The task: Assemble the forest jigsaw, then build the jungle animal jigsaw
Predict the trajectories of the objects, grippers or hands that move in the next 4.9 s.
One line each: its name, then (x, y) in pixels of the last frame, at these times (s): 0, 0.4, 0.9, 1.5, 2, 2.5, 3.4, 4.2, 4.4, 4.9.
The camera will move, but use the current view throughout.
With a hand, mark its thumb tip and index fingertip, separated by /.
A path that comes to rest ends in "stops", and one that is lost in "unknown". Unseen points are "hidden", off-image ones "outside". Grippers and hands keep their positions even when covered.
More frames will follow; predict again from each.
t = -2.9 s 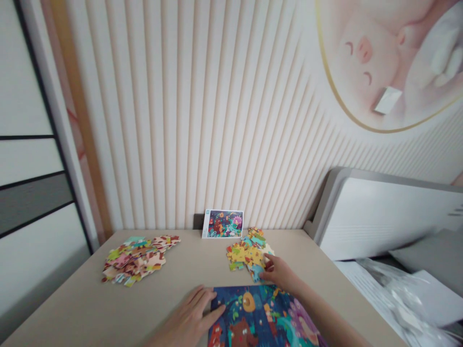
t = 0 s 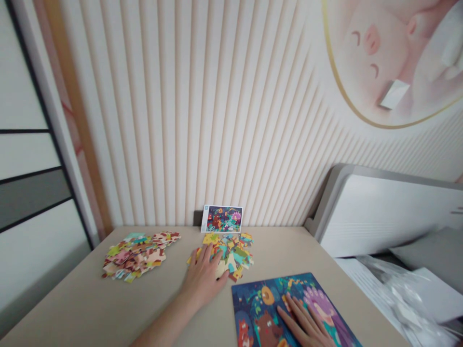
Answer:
assembled dark blue forest jigsaw: (291, 318) (307, 304) (308, 298) (306, 282) (295, 257) (293, 248) stops
pile of yellow and green jungle puzzle pieces: (226, 253) (227, 254) (220, 253) (214, 257) (211, 259) (210, 257) (215, 264) (214, 280) (212, 281) (217, 305)
left hand: (226, 272)/(223, 252) (225, 271)/(222, 253) (250, 259)/(248, 243) (240, 265)/(241, 250) (238, 269)/(240, 253) (239, 269)/(241, 253) (211, 275)/(212, 257) (202, 305)/(209, 271) (201, 306)/(204, 265) (198, 329)/(216, 291)
right hand: outside/(281, 310) (305, 322)/(295, 290) (306, 314)/(303, 286) (302, 283)/(301, 263) (292, 258)/(293, 244) (288, 249)/(290, 237) (234, 251)/(237, 241) (236, 259)/(236, 250) (234, 263)/(232, 257) (219, 260)/(215, 252)

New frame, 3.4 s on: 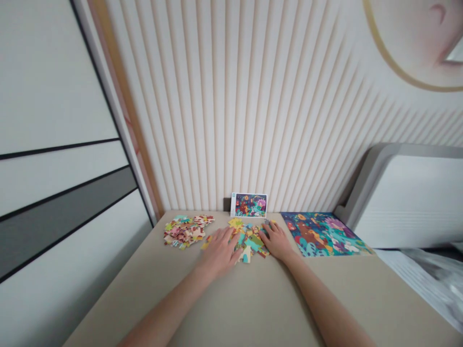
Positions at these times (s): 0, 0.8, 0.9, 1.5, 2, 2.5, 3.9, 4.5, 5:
folding picture reference card: (249, 205) (249, 205) (249, 205) (249, 205) (249, 205) (248, 205) (245, 227) (242, 250) (247, 248)
pile of yellow and green jungle puzzle pieces: (246, 240) (245, 253) (244, 253) (250, 270) (242, 275) (245, 275) (249, 281) stops
left hand: (242, 249)/(242, 236) (237, 271)/(241, 247) (237, 272)/(236, 242) (236, 287)/(248, 262) (229, 250)/(233, 237) (231, 253)/(236, 245) (215, 231)/(225, 235) (213, 230)/(225, 233) (213, 250)/(233, 241)
right hand: (261, 233)/(263, 225) (263, 240)/(262, 232) (261, 242)/(259, 238) (248, 239)/(244, 232) (233, 253)/(225, 253) (260, 208)/(261, 208) (268, 235)/(269, 228) (267, 251)/(256, 239) (272, 237)/(264, 237)

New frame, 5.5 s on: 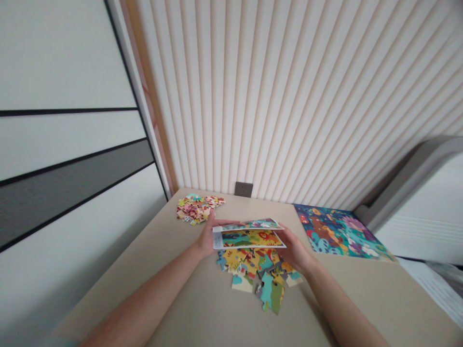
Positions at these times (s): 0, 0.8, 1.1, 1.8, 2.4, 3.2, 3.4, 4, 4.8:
folding picture reference card: (249, 234) (256, 233) (254, 221) (265, 193) stops
yellow puzzle piece with grass tuft: hidden hidden hidden (244, 234) (244, 234) (241, 229) (239, 220) (257, 238) (231, 222)
left hand: (215, 210)/(238, 224) (237, 230)/(242, 221) (233, 223)/(236, 217) (237, 231)/(242, 232) (240, 237)/(241, 228) (238, 229)/(237, 221) (236, 222)/(235, 218) (253, 241)/(252, 241) (228, 217)/(230, 213)
right hand: (277, 226)/(262, 227) (278, 224)/(280, 208) (275, 226)/(276, 223) (277, 199)/(280, 199) (283, 212)/(283, 205) (279, 245)/(276, 245) (279, 240)/(274, 237) (267, 248)/(265, 252) (279, 238)/(283, 250)

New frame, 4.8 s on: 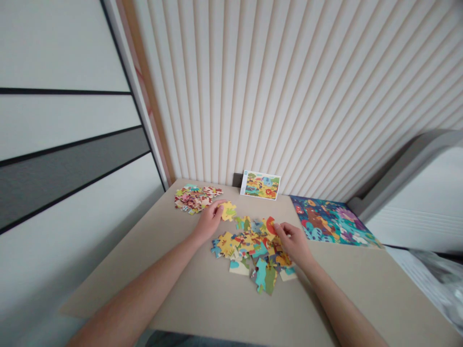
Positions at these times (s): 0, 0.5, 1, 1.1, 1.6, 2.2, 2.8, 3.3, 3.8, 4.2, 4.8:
yellow puzzle piece with grass tuft: (229, 211) (231, 216) (230, 214) (230, 213) (234, 216) (236, 217) (241, 219) (254, 213) (276, 217) (277, 218) hidden
puzzle piece with orange lion mane: (271, 227) (259, 245) stops
green and turquoise puzzle piece: (243, 224) (243, 224) (242, 222) (244, 225) (251, 222) (257, 211) (248, 214) (259, 211) (279, 215) stops
yellow patterned puzzle piece: hidden hidden hidden hidden hidden hidden hidden hidden (228, 244) (226, 240) (229, 232)
left hand: (226, 206)/(228, 203) (227, 211)/(231, 206) (224, 209)/(230, 206) (224, 209)/(230, 205) (230, 211)/(234, 210) (232, 214)/(234, 207) (238, 222)/(238, 204) (239, 223)/(240, 208) (236, 230)/(235, 227) (230, 248)/(230, 235) (232, 243)/(233, 229)
right hand: (275, 226)/(279, 238) (268, 237)/(269, 244) (244, 230)/(245, 217) (246, 232)/(247, 219) (258, 220)/(262, 223) (268, 211)/(267, 213) (255, 222)/(253, 215) (265, 214)/(266, 210) (284, 216)/(286, 211) (283, 216)/(283, 213) (264, 257)/(257, 244)

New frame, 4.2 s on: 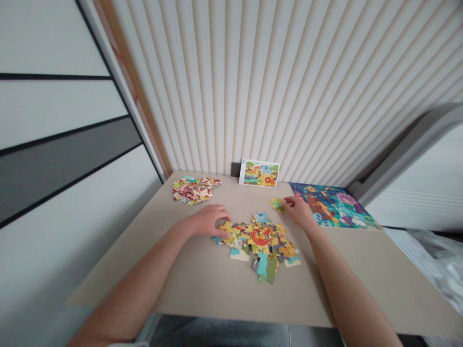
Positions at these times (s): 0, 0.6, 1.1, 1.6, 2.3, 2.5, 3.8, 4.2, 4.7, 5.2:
puzzle piece with orange lion mane: (261, 236) (260, 235) (255, 223) (252, 217) hidden hidden hidden hidden hidden hidden
yellow patterned puzzle piece: (226, 229) (229, 221) (232, 207) (233, 201) (234, 205) (231, 201) (234, 206) (231, 206) hidden hidden
light blue and yellow puzzle piece: hidden hidden hidden hidden (250, 206) (252, 204) (249, 205) (242, 205) (230, 198) hidden
cream and yellow puzzle piece: hidden hidden hidden hidden hidden hidden hidden hidden (243, 223) (241, 206)
left hand: (230, 237)/(230, 224) (232, 232)/(233, 218) (233, 212)/(234, 200) (232, 206)/(230, 191) (236, 210)/(236, 194) (232, 204)/(231, 194) (239, 214)/(239, 199) (237, 210)/(236, 197) (228, 201)/(230, 197) (238, 209)/(236, 207)
right hand: (283, 203)/(283, 201) (264, 244)/(257, 231) (259, 225)/(261, 220) (256, 217)/(258, 215) (254, 211)/(259, 219) (257, 208)/(264, 216) (256, 209)/(257, 213) (247, 219)/(249, 211) (246, 231)/(249, 219) (247, 221)/(248, 206)

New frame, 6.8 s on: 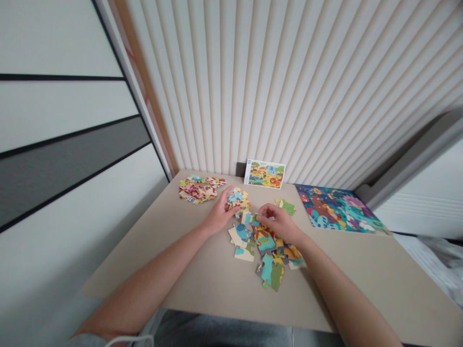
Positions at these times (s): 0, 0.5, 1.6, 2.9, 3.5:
turquoise and red puzzle piece: (265, 241) (265, 241) (270, 212) (285, 202) hidden
orange striped puzzle piece: hidden hidden hidden (266, 211) (282, 204)
right hand: (259, 215)/(261, 215) (282, 206)/(281, 206) (276, 210)/(276, 209) (274, 211)/(274, 216) (286, 201)/(285, 198)

